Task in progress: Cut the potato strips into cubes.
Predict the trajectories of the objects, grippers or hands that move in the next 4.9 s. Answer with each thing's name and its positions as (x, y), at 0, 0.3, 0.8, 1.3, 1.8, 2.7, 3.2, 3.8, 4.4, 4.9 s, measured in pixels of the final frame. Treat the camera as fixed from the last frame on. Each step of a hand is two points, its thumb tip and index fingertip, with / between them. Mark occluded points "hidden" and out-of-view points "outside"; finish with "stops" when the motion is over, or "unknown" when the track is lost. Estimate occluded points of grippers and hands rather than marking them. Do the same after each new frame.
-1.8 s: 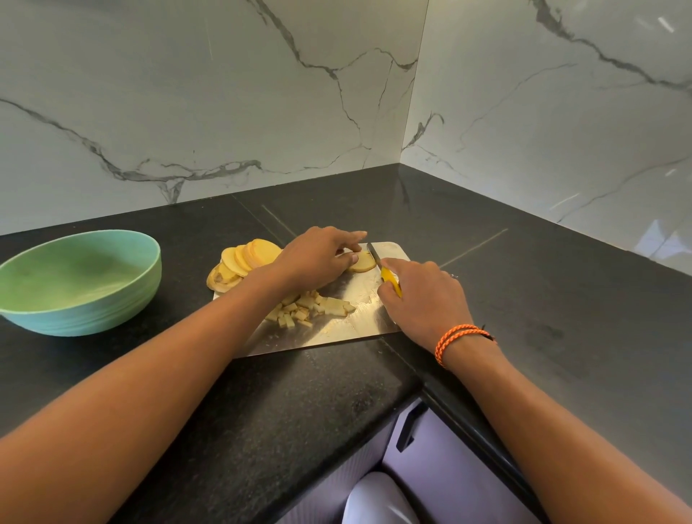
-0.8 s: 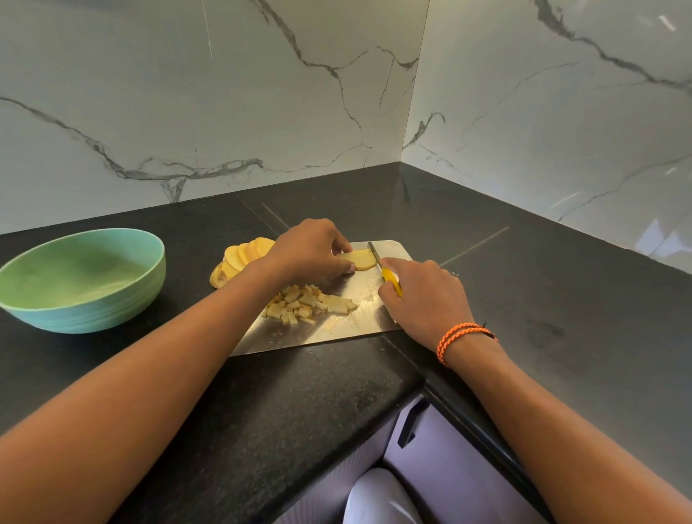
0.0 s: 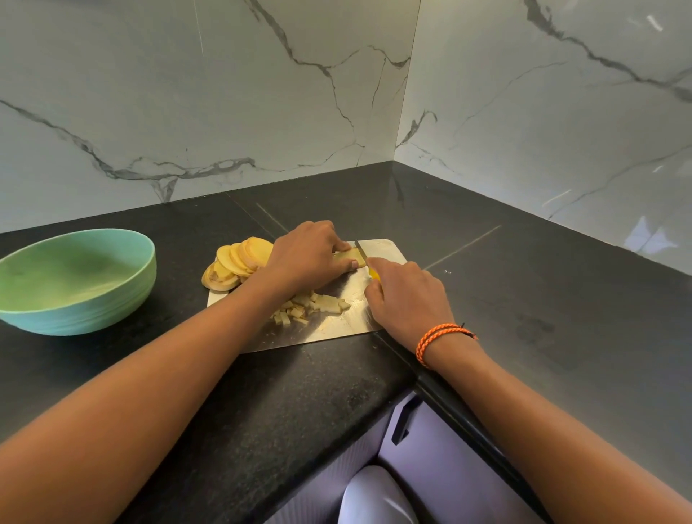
yellow-handled knife: (369, 267) (373, 272) (381, 288) (365, 266) (363, 275) (355, 266) (354, 269) (364, 269) (347, 270) (361, 293)
left hand: (363, 254)/(348, 239) (362, 255)/(346, 241) (357, 255)/(346, 238) (356, 252)/(342, 237) (354, 255)/(340, 242) (342, 255)/(330, 241) (345, 256)/(327, 257) (341, 258)/(327, 246) (336, 255)/(326, 246) (339, 252)/(325, 247)
right hand: (375, 274)/(369, 259) (378, 279)/(373, 262) (381, 298)/(378, 270) (371, 273)/(364, 252) (365, 283)/(363, 267) (362, 274)/(354, 253) (357, 276)/(353, 257) (369, 282)/(364, 251) (347, 275)/(346, 261) (361, 302)/(358, 277)

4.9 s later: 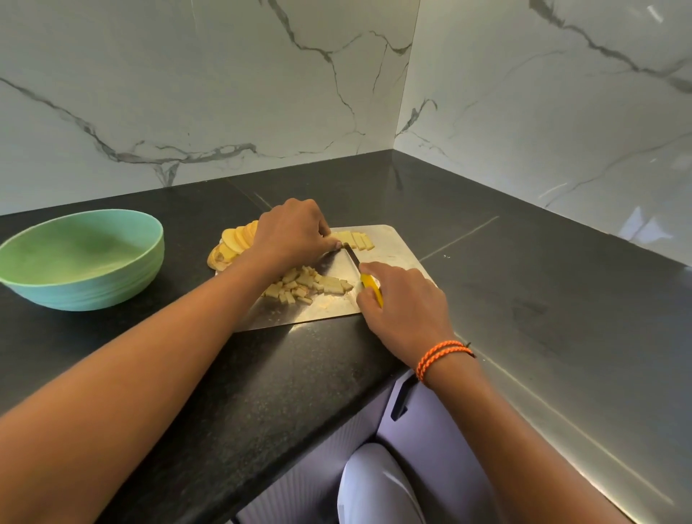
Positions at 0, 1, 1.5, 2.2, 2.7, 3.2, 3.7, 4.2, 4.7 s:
yellow-handled knife: (363, 274) (345, 255) (357, 273) (342, 256) (351, 274) (403, 235) (385, 246) (393, 229) (378, 243)
potato slice cut into strips: (350, 240) (346, 237) (350, 239) (349, 238) (348, 241) (348, 241) (353, 249) (340, 261) (340, 261)
left hand: (341, 237)/(327, 232) (336, 236)/(325, 233) (336, 236)/(325, 233) (326, 237)/(318, 234) (331, 238)/(320, 239) (324, 224)/(325, 230) (330, 232)/(349, 238) (301, 219)/(312, 223) (292, 243)/(289, 235)
right hand: (364, 282)/(360, 259) (345, 258)/(342, 241) (360, 279)/(357, 254) (345, 260)/(339, 240) (352, 279)/(347, 256) (413, 236)/(415, 241) (408, 243)/(392, 232) (416, 231)/(400, 224) (401, 241)/(384, 233)

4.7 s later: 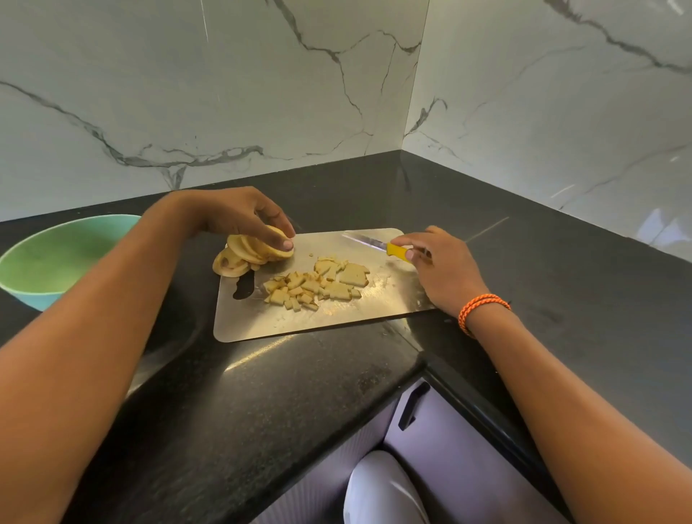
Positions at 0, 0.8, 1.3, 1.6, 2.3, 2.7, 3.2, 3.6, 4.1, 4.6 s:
yellow-handled knife: (386, 247) (370, 266) (381, 250) (389, 244) (388, 249) (379, 253) (383, 252) (381, 255) (384, 267) (383, 261)
oval potato slice: (275, 238) (279, 238) (284, 227) (298, 222) (359, 250) (359, 249) (359, 246) stops
left hand: (298, 248)/(295, 240) (290, 251)/(298, 236) (300, 214)/(290, 221) (316, 213)/(308, 211) (343, 238)/(346, 233) (361, 250)/(354, 232) (357, 245)/(347, 230) (358, 246)/(347, 232) (356, 245)/(346, 231) (353, 244)/(339, 233)
right hand: (409, 246)/(392, 237) (397, 265)/(375, 255) (407, 251)/(389, 237) (412, 244)/(398, 230) (400, 252)/(405, 251) (388, 256)/(385, 239) (389, 255)/(384, 234) (386, 256)/(381, 239) (391, 273)/(384, 260) (388, 267)/(382, 242)

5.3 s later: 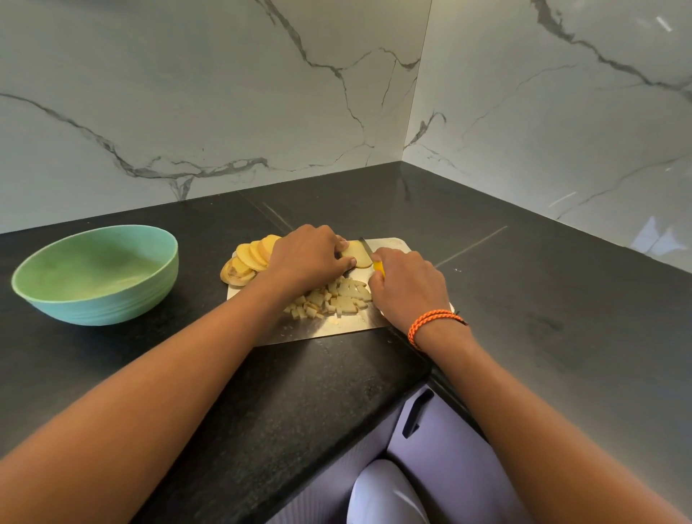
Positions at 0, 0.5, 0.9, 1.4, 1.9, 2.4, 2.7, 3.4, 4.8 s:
yellow-handled knife: (375, 260) (395, 286) (379, 260) (374, 257) (373, 266) (389, 282) (369, 256) (370, 268) (368, 269)
right hand: (378, 263)/(376, 254) (399, 293)/(394, 274) (385, 265)/(380, 247) (380, 260)/(378, 250) (375, 271)/(374, 259) (394, 289)/(388, 267) (372, 263)/(368, 247) (370, 271)/(368, 257) (368, 275)/(368, 265)

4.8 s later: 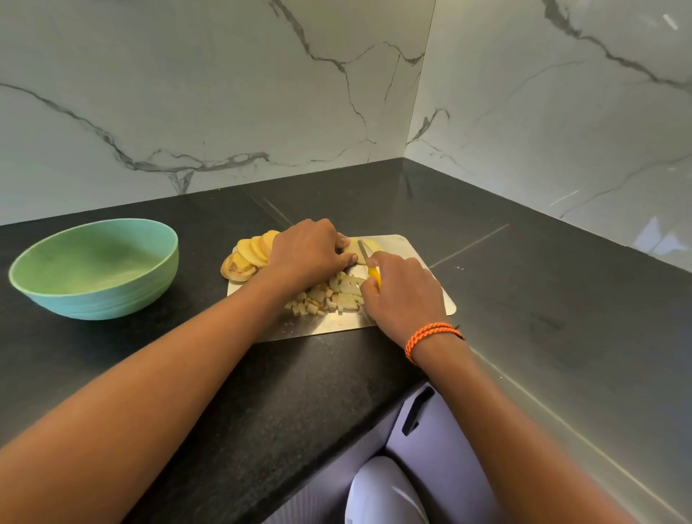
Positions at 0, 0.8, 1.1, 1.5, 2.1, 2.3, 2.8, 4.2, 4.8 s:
yellow-handled knife: (370, 266) (368, 253) (363, 254) (376, 280) (368, 256) (363, 253) (366, 268) (360, 256) (388, 284)
right hand: (370, 272)/(370, 262) (372, 262)/(368, 246) (364, 257)/(363, 251) (380, 286)/(375, 268) (370, 264)/(367, 254) (364, 257)/(362, 248) (365, 272)/(363, 261) (360, 258)/(359, 245) (391, 292)/(385, 271)

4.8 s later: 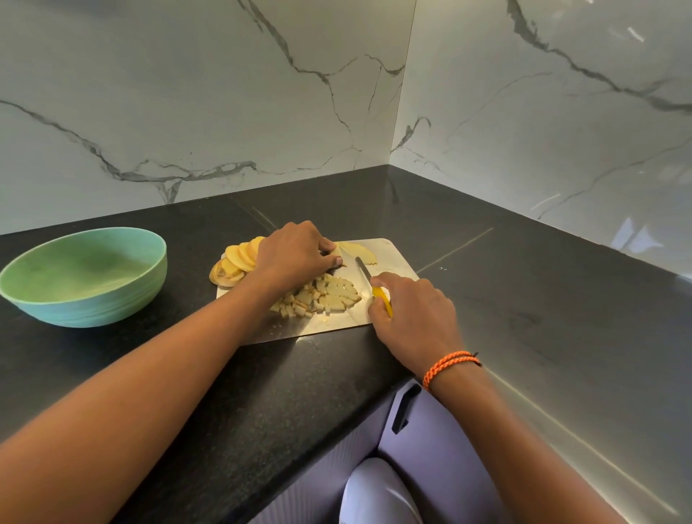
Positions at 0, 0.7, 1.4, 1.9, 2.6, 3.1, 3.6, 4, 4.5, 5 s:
yellow-handled knife: (373, 284) (345, 257) (373, 283) (350, 261) (346, 264) (380, 275) (405, 245) (402, 249) (391, 262) (377, 263)
left hand: (341, 251)/(329, 239) (339, 250)/(329, 244) (338, 251)/(330, 244) (337, 249)/(329, 243) (336, 249)/(329, 245) (336, 247)/(327, 242) (336, 238)/(348, 230) (334, 253)/(365, 245) (357, 259)/(344, 240) (331, 256)/(333, 241)
right hand: (375, 292)/(370, 272) (346, 260)/(344, 245) (375, 291)/(369, 273) (351, 265)/(348, 248) (347, 265)/(343, 251) (385, 282)/(378, 263) (405, 250)/(404, 237) (404, 251)/(403, 236) (390, 262)/(390, 246) (378, 266)/(373, 249)

